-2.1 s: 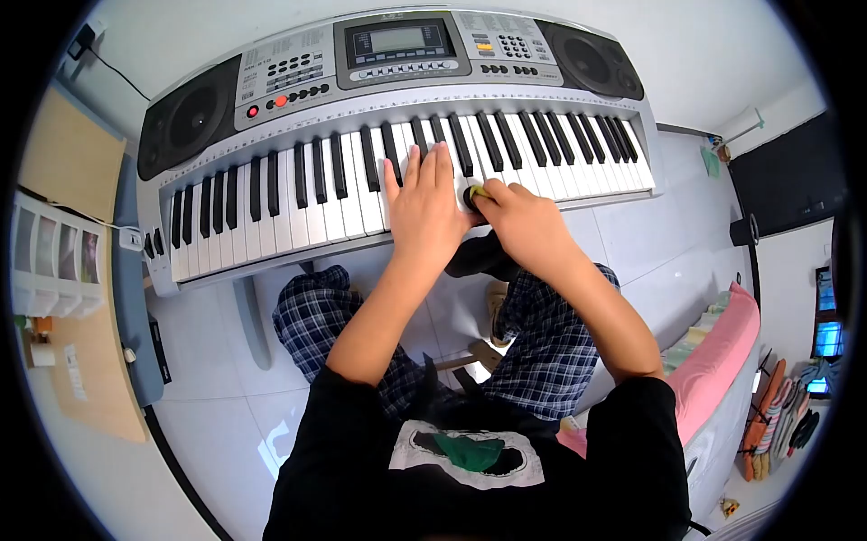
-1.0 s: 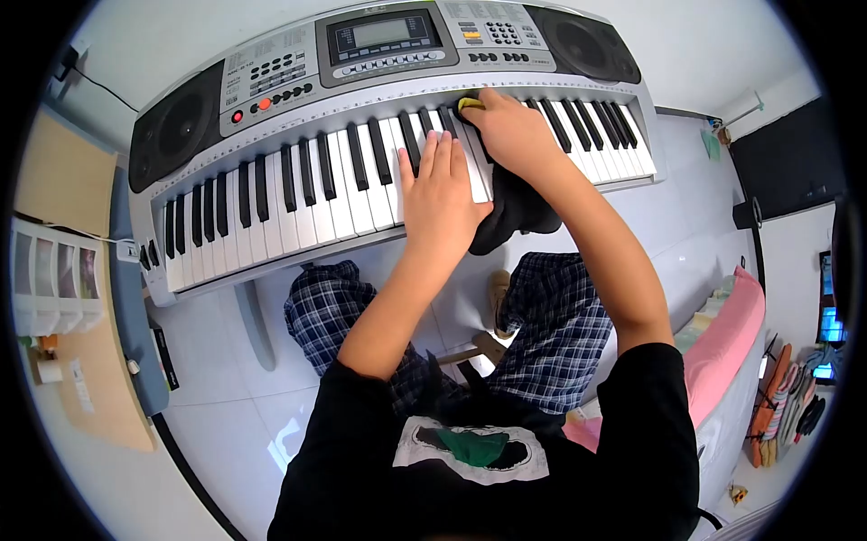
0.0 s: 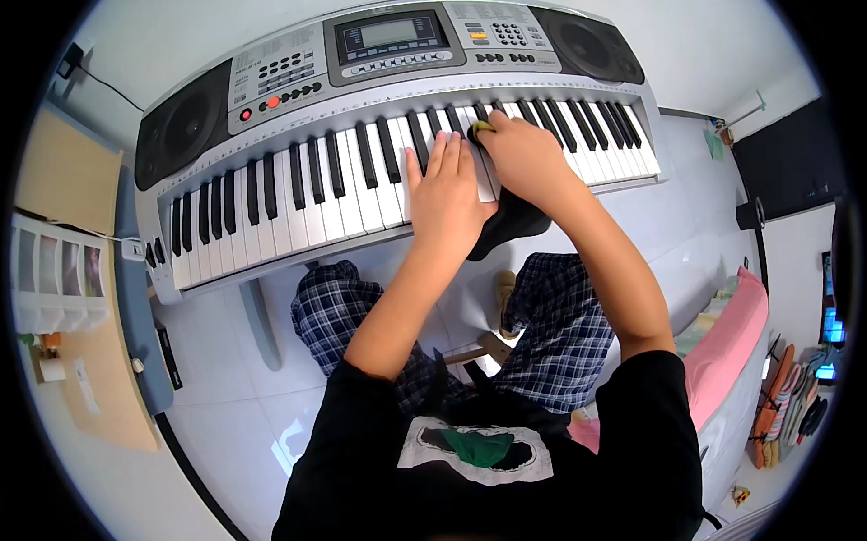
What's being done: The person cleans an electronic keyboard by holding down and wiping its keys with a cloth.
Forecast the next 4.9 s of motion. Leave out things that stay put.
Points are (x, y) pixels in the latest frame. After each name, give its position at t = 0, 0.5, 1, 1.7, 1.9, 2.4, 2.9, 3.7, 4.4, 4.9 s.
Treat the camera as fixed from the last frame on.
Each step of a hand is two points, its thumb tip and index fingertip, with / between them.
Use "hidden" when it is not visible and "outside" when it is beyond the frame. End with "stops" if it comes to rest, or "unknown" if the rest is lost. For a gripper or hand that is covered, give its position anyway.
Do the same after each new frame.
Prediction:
dark grey and yellow cleaning cloth: (512, 214) (516, 207) (516, 203) (506, 228) (504, 237) (521, 220) (522, 227) (505, 233) (542, 242) (532, 239)
left hand: (486, 200)/(462, 144) (482, 202)/(464, 145) (483, 201)/(464, 144) (494, 200)/(463, 144) (494, 202)/(463, 143) (499, 204)/(462, 142) (531, 205)/(533, 175) (500, 185)/(498, 166) (546, 219)/(550, 211) (525, 204)/(525, 168)
right hand: (490, 143)/(485, 135) (490, 133)/(477, 120) (489, 129)/(478, 112) (502, 177)/(491, 157) (514, 201)/(503, 184) (533, 187)/(520, 164) (518, 215)/(542, 177) (525, 266)/(536, 250) (554, 194)/(570, 191) (549, 152)/(553, 133)

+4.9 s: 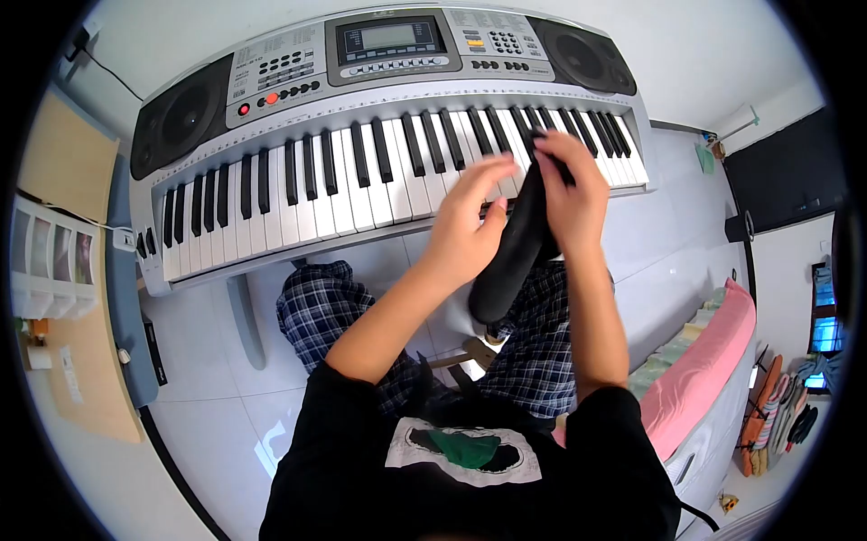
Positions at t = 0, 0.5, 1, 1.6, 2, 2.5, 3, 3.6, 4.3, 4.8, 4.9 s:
dark grey and yellow cleaning cloth: (520, 241) (525, 198) (523, 194) (518, 193) (520, 200) (514, 202) (510, 200) (515, 211) (517, 205) (515, 221) (517, 226)
left hand: (514, 206)/(515, 171) (489, 210)/(461, 143) (489, 204)/(460, 141) (486, 206)/(462, 140) (489, 205)/(466, 144) stops
right hand: (539, 156)/(543, 139) (484, 117)/(477, 105) (498, 117)/(497, 104) (497, 126)/(490, 110) (499, 132)/(495, 118) (500, 132)/(499, 120) (489, 118)/(491, 106) (503, 154)/(503, 140) (506, 154)/(506, 142) (510, 169)/(510, 159) (514, 183)/(513, 173)

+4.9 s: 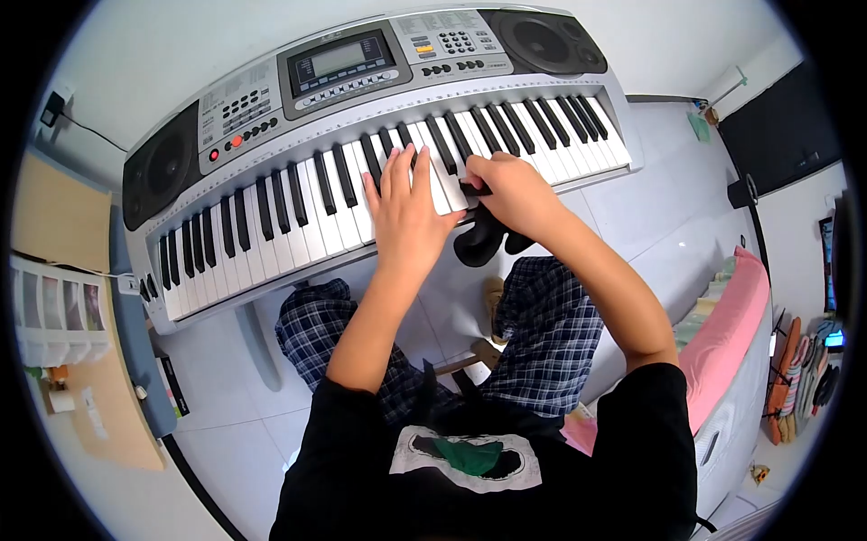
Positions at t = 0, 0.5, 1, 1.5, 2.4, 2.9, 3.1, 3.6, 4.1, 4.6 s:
dark grey and yellow cleaning cloth: (486, 231) (478, 243) (530, 281) (529, 204) (605, 276) (531, 175) (527, 185) (518, 195) (514, 205) (509, 188)
left hand: (456, 213)/(425, 152) (454, 213)/(424, 151) (495, 244)/(484, 205) (521, 210)/(515, 181) (522, 228)/(510, 199) (494, 197)/(443, 126) (494, 203)/(444, 132) (489, 207)/(446, 138) stops
right hand: (478, 188)/(474, 178) (481, 203)/(484, 191) (534, 244)/(551, 214) (525, 202)/(531, 187) (595, 225)/(603, 211) (468, 115)/(460, 101) (459, 121)/(452, 110) (476, 142)/(465, 140) (499, 171)/(485, 163) (471, 116)/(460, 112)

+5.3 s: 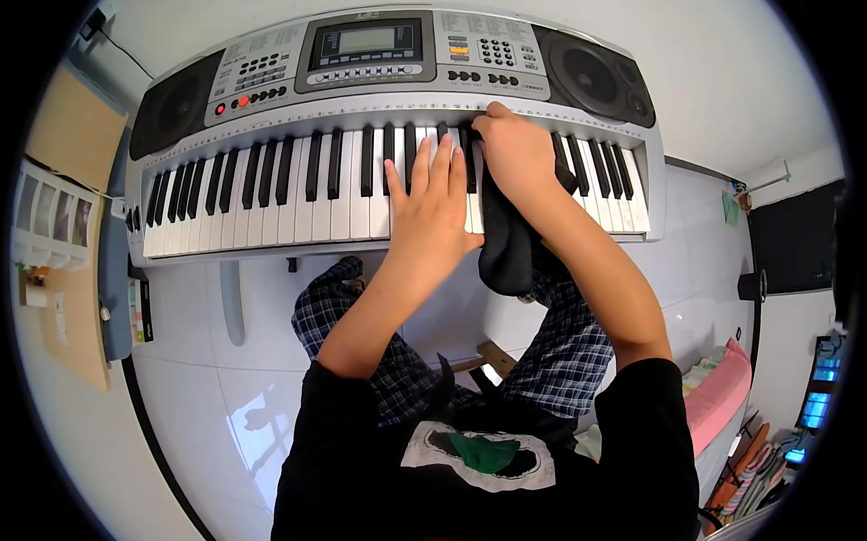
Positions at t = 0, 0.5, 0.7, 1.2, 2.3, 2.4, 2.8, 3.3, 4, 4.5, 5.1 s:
dark grey and yellow cleaning cloth: (507, 227) (508, 232) (507, 235) (508, 241) (493, 273) (486, 272) (493, 272) (506, 222) (504, 232) (503, 246) (506, 259)
right hand: (489, 142)/(481, 131) (494, 159)/(482, 147) (494, 173)/(483, 163) (496, 184)/(486, 173) (490, 229)/(480, 215) (488, 224)/(480, 211) (494, 236)/(485, 225) (490, 135)/(488, 127) (496, 147)/(496, 148) (507, 190)/(500, 186) (516, 231)/(509, 220)

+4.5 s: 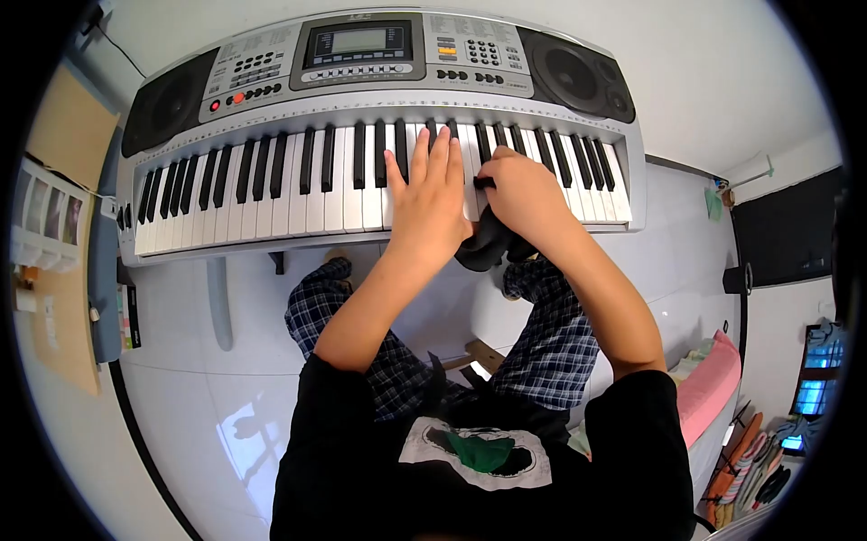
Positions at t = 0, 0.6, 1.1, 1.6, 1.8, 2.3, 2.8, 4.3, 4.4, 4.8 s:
dark grey and yellow cleaning cloth: (490, 235) (494, 248) (494, 253) (526, 229) (514, 203) (514, 221) (512, 226) (509, 224) (509, 220) (518, 216)
left hand: (454, 211)/(452, 145) (477, 224)/(455, 145) (474, 224)/(457, 145) (481, 225)/(475, 151) (480, 225)/(476, 151) (484, 224)/(468, 145) (482, 224)/(464, 143) (476, 223)/(470, 146) (475, 222)/(470, 146) (473, 217)/(472, 147)
right hand: (494, 182)/(486, 178) (503, 221)/(496, 210) (495, 225)/(489, 215) (526, 159)/(523, 142) (497, 133)/(491, 117) (498, 174)/(490, 162) (500, 175)/(492, 162) (500, 134)/(496, 130) (501, 133)/(497, 130) (511, 167)/(512, 150)

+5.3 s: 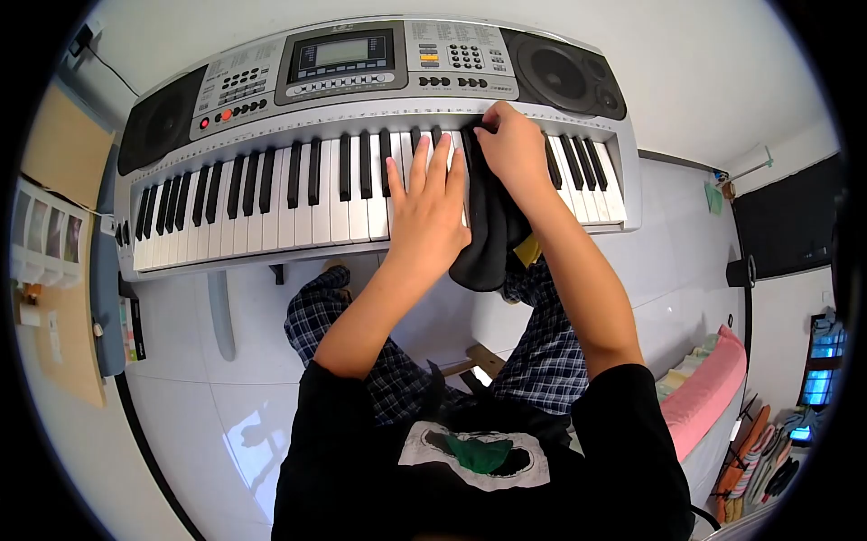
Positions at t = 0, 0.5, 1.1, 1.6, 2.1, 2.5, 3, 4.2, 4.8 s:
dark grey and yellow cleaning cloth: (490, 216) (490, 224) (493, 227) (497, 228) (491, 242) (489, 254) (496, 271) (550, 254) (529, 226)
right hand: (478, 131)/(488, 125) (484, 162)/(482, 144) (485, 151)/(481, 138) (485, 154)/(481, 142) (495, 187)/(490, 178) (500, 215)/(492, 199) (501, 230)/(492, 214) (552, 210)/(559, 180) (506, 146)/(491, 135)

